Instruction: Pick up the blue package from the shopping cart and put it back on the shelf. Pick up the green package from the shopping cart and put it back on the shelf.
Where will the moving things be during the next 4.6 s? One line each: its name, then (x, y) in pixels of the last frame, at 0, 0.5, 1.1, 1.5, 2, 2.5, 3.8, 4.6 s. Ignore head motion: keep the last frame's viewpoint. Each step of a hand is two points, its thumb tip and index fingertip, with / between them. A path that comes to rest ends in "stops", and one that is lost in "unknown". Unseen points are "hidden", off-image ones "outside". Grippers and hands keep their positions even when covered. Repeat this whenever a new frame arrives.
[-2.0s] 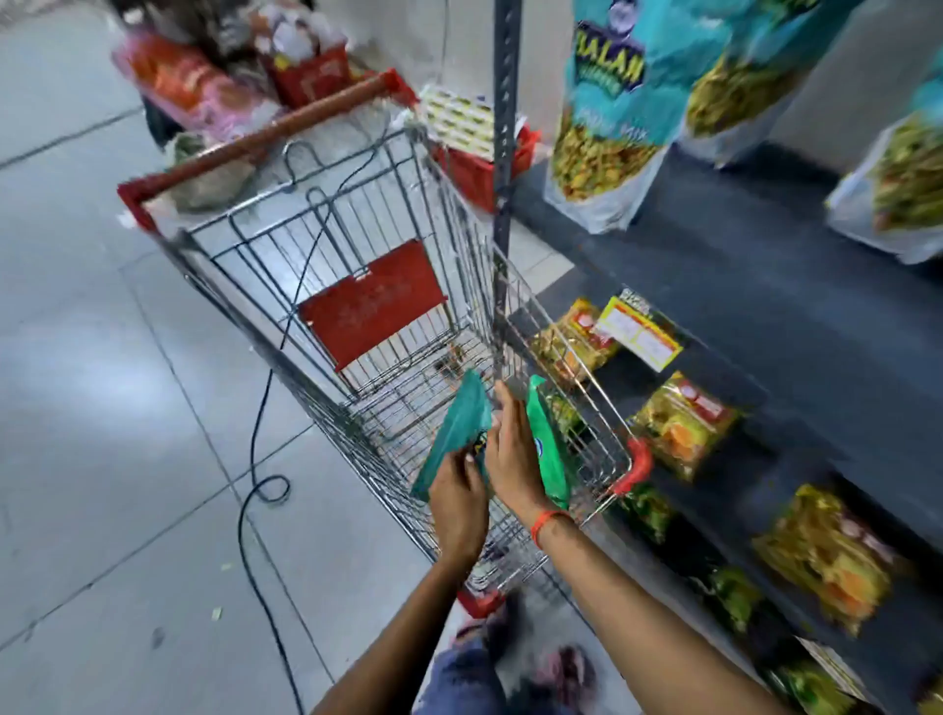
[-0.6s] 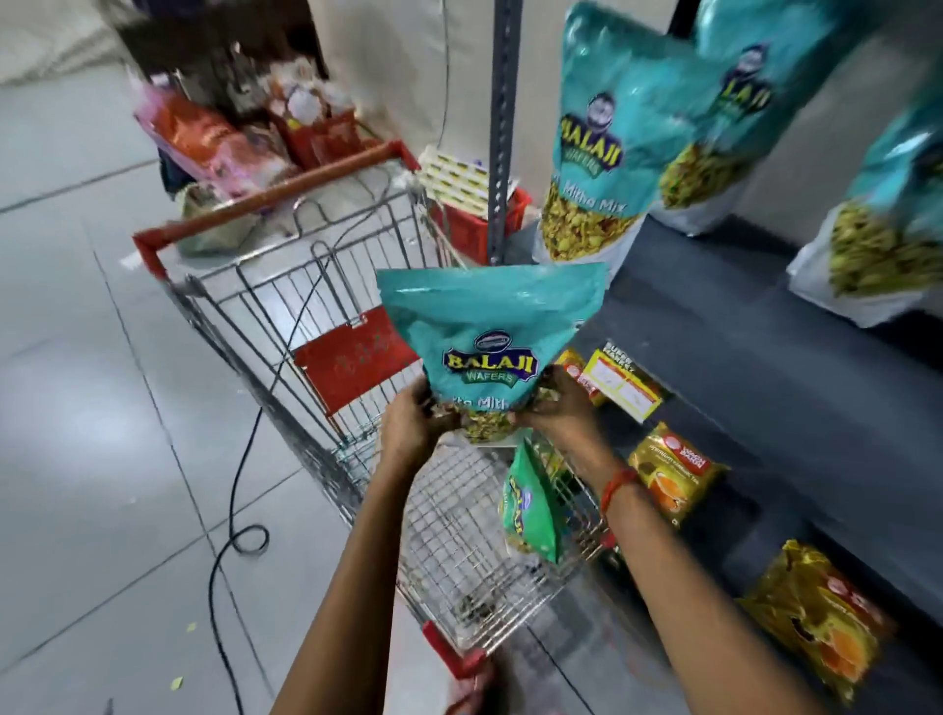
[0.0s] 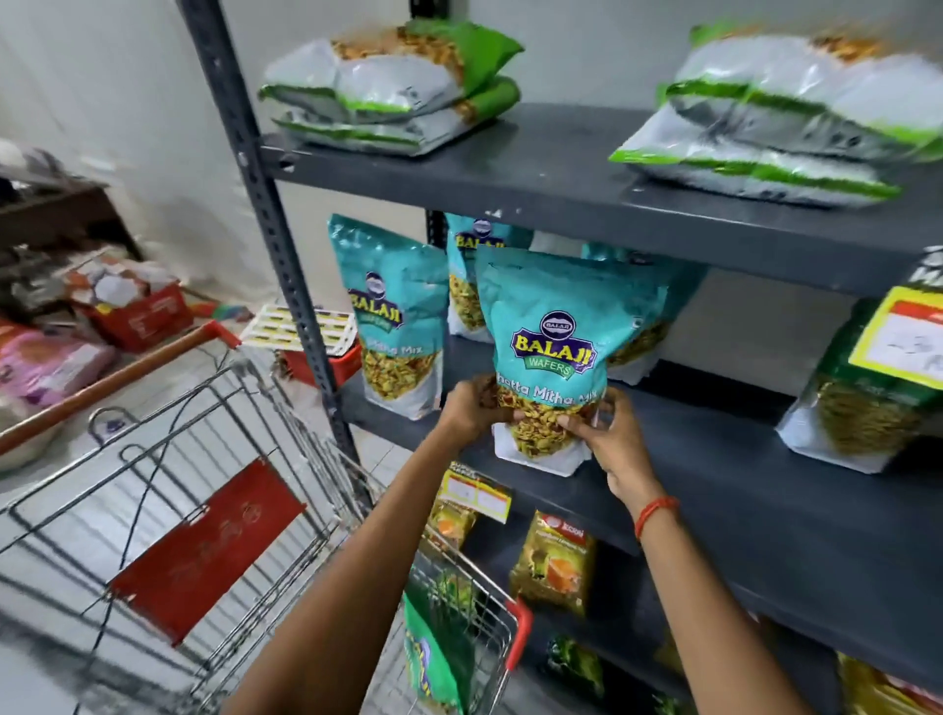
blue Balaji Khatta Mitha Mix pouch: (556, 358) (584, 348) (606, 359) stops
green Balaji Ratlami Sev pouch: (436, 652) (436, 652) (436, 652) (451, 651) (436, 612) (663, 504) (932, 474) outside
left hand: (517, 422)/(506, 395) (543, 405)/(528, 375) (381, 641)/(373, 609) (405, 663)/(420, 624) (383, 651)/(396, 606) (604, 576)/(600, 534) (859, 569)/(817, 506) (837, 506)/(791, 427)
right hand: (556, 423)/(587, 395) (582, 413)/(625, 391) (387, 651)/(389, 632) unknown

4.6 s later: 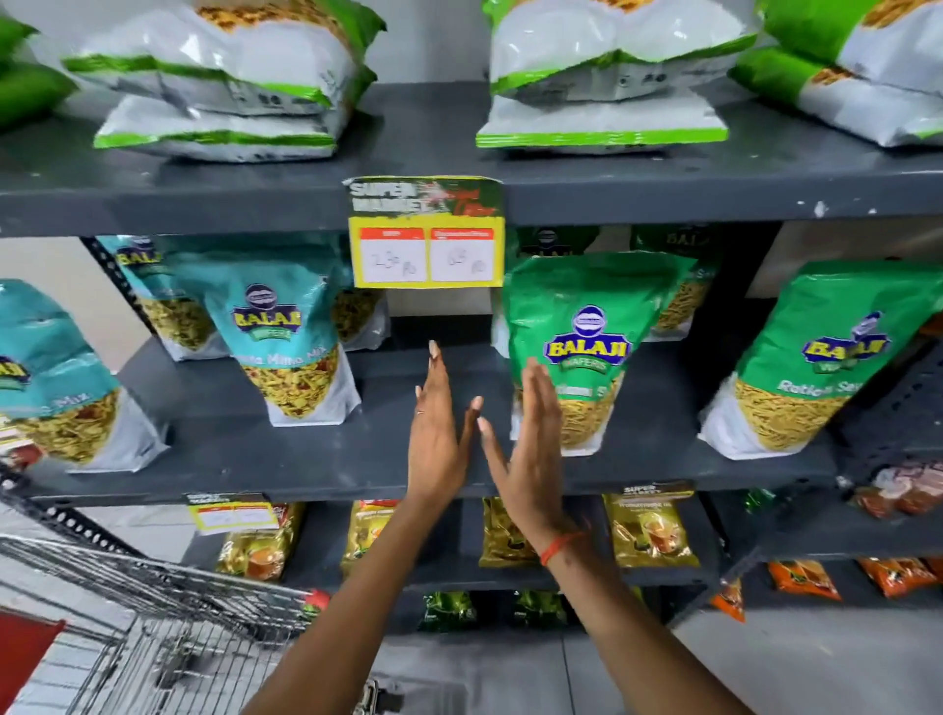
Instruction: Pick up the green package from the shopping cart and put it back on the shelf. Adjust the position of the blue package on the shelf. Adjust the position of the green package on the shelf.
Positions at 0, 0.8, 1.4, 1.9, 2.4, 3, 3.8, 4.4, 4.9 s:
blue Balaji Khatta Mitha Mix pouch: (277, 336) (297, 345) (294, 359) (285, 359) (285, 359) (297, 355) (302, 359) (294, 365) (294, 365)
left hand: (479, 395)/(435, 346) (290, 429)/(278, 407) (284, 443)/(257, 406) (112, 453)/(36, 445) (105, 459)/(40, 438) (293, 453)/(271, 404) (301, 451)/(288, 412) (360, 427)/(308, 391) (551, 459)/(509, 395)
right hand: (485, 413)/(531, 365) (321, 432)/(343, 384) (295, 443)/(358, 392) (117, 461)/(148, 405) (132, 460)/(159, 413) (295, 444)/(386, 399) (319, 455)/(362, 412) (387, 428)/(411, 382) (578, 452)/(631, 407)

